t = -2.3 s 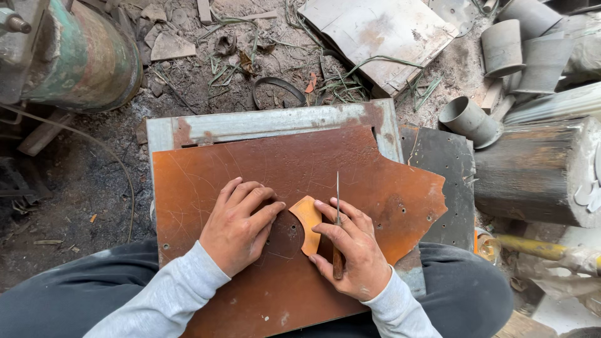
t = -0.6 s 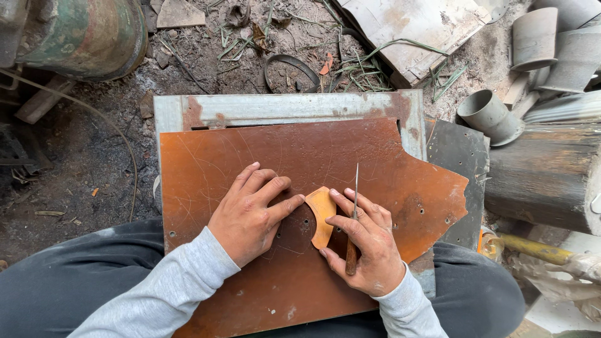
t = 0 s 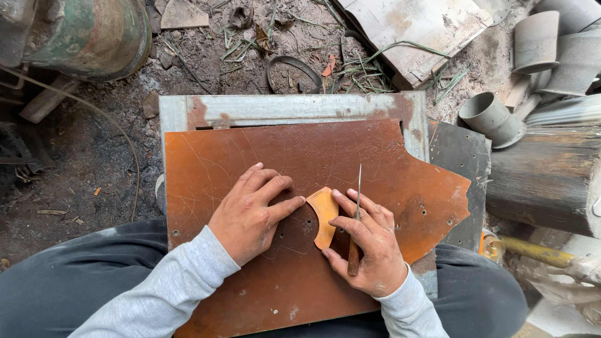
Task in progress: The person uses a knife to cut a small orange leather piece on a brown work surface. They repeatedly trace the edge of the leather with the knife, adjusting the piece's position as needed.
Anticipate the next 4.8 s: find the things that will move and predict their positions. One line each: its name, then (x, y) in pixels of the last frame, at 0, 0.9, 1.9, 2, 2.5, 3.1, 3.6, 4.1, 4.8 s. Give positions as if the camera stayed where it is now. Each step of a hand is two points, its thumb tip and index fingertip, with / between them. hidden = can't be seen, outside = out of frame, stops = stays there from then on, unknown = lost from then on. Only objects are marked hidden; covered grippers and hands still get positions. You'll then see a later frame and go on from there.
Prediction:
thin knife with wooden handle: (357, 223) (356, 223) (356, 224) (356, 224) (355, 224) (355, 224) (354, 225) (389, 203) (379, 193)
left hand: (278, 214)/(300, 198) (277, 215)/(300, 197) (277, 215)/(301, 195) (277, 215)/(301, 196) (276, 218)/(301, 197) (269, 210)/(290, 187) (293, 248)/(314, 224) (315, 252)/(323, 218) (320, 250)/(320, 228)
right hand: (328, 251)/(333, 222) (326, 250)/(332, 223) (326, 251)/(332, 226) (326, 251)/(333, 226) (326, 251)/(332, 225) (326, 252)/(332, 228) (327, 252)/(331, 228) (415, 214)/(379, 182) (361, 187)/(353, 192)

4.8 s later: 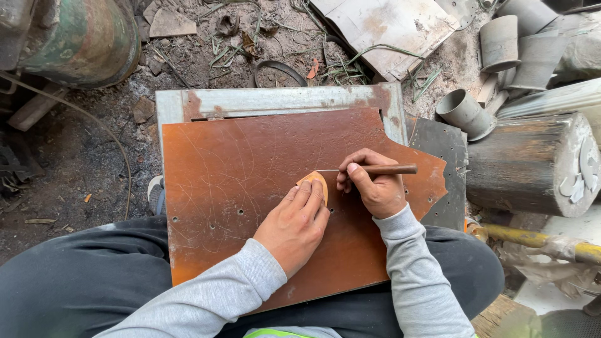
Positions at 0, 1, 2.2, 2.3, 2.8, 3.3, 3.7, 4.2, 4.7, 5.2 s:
thin knife with wooden handle: (368, 169) (346, 267) (333, 273) (333, 273) (336, 274) (355, 267) (426, 198) (324, 172) (315, 178) (302, 172)
left hand: (316, 224)/(315, 204) (307, 224)/(317, 199) (305, 216)/(308, 208) (306, 215)/(308, 207) (306, 214)/(311, 204) (310, 216)/(316, 205) (333, 229)/(321, 208) (341, 225)/(336, 203) (351, 226)/(349, 209) (355, 229)/(353, 212)
right hand: (351, 164)/(344, 170) (338, 254)/(332, 248) (321, 260)/(316, 252) (320, 258)/(316, 249) (325, 257)/(318, 252) (346, 253)/(337, 252) (406, 191)/(399, 185) (305, 181)/(315, 186) (299, 189)/(313, 188) (288, 184)/(300, 178)

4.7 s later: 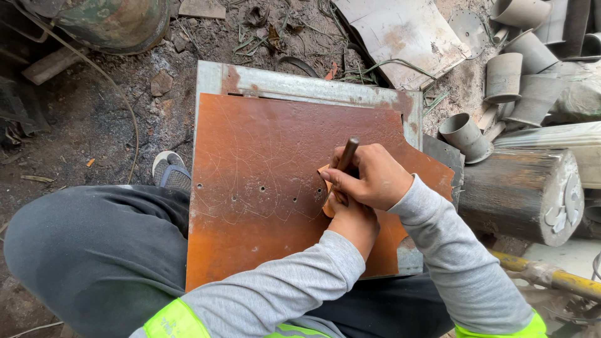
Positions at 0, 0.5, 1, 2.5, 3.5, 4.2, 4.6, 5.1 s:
small curved orange leather piece: (329, 189) (329, 195) (328, 181) (325, 182) (352, 204) (348, 174) (348, 174) (337, 175)
thin knife with wooden handle: (341, 168) (331, 160) (365, 133) (374, 135) (459, 198) (425, 178) (436, 160) (362, 187)
left hand: (359, 224)/(358, 207) (362, 228)/(362, 211) (353, 214)/(345, 203) (349, 208)/(346, 192) (349, 236)/(350, 221) (303, 128)/(303, 119) (201, 147)/(191, 125) (190, 120)/(174, 90)
right hand: (325, 175)/(337, 178) (316, 169)/(327, 166) (348, 128)/(349, 141) (365, 126)/(366, 138) (444, 187)/(436, 180) (403, 177)/(411, 170) (410, 162)/(422, 159) (346, 197)/(347, 185)

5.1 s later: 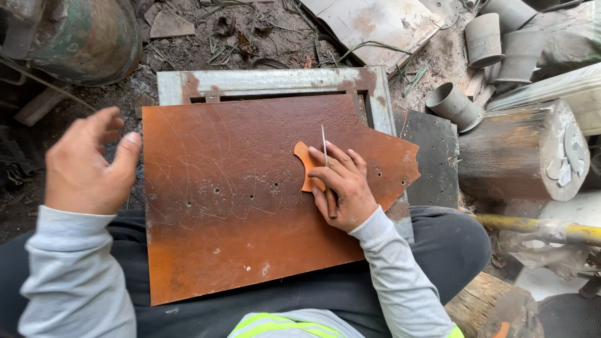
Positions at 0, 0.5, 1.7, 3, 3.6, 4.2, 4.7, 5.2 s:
small curved orange leather piece: (309, 166) (314, 175) stops
thin knife with wooden handle: (328, 175) (339, 194) (339, 194) (337, 193) stops
left hand: (133, 138)/(113, 112) (277, 170)/(293, 151) (270, 163)/(298, 140) (271, 171)/(300, 155) (272, 173)/(300, 156) (272, 170)/(298, 154) (271, 175)/(298, 156) (235, 136)/(253, 108)
right hand: (315, 187)/(312, 174) (318, 200)/(324, 189) (315, 206)/(320, 192) stops

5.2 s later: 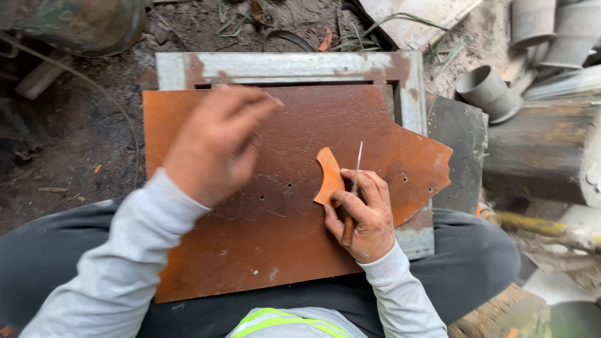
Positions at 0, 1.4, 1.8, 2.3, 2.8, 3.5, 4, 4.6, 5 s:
thin knife with wooden handle: (354, 195) (387, 164) (387, 150) (377, 166) (373, 166) (372, 218) (350, 259) (354, 240) (355, 236)
left hand: (251, 134)/(272, 104) (318, 199)/(328, 167) (320, 200)/(327, 173) (320, 199)/(328, 172) (319, 198)/(328, 168) (320, 200)/(328, 171) (320, 202)/(327, 172) (314, 184)/(312, 181) (313, 186)/(314, 180)
right hand: (329, 208)/(335, 194) (371, 154)/(366, 141) (357, 145)/(356, 142) (352, 154)/(346, 152) (348, 153)/(342, 152) (356, 196)/(351, 192) (341, 233)/(340, 230) (333, 222)/(328, 216) (336, 219)/(330, 214)

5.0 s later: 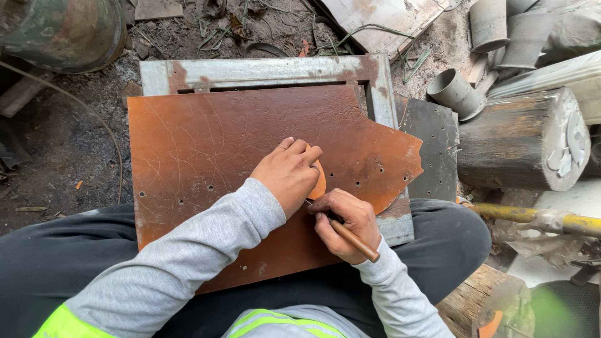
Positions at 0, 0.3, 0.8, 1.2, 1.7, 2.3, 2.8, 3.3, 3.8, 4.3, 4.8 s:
small curved orange leather piece: (318, 175) (318, 177) (307, 157) (311, 170) (312, 177) (313, 177) (312, 180) (312, 179) (315, 176) (311, 173) (310, 173)
thin knife with wooden handle: (342, 230) (364, 233) (390, 162) (340, 130) (318, 148) (321, 142) (311, 148) (313, 147) (304, 135) (331, 106) (316, 107)
left hand: (299, 185)/(300, 180) (301, 182)/(301, 178) (329, 199)/(320, 186) (341, 204)/(332, 180) (347, 203)/(346, 185) (347, 202)/(342, 183) (350, 202)/(348, 188) (349, 206)/(346, 194) (354, 198)/(342, 174) (340, 187)/(327, 167) (341, 188)/(330, 167)
right hand: (323, 215)/(316, 210) (344, 217)/(339, 212) (359, 166)/(354, 158) (320, 150)/(314, 150) (309, 169)/(304, 164) (307, 159)/(304, 160) (302, 166)/(303, 159) (302, 165)/(303, 159) (299, 151)/(302, 147) (314, 121)/(314, 120) (303, 125)/(307, 127)

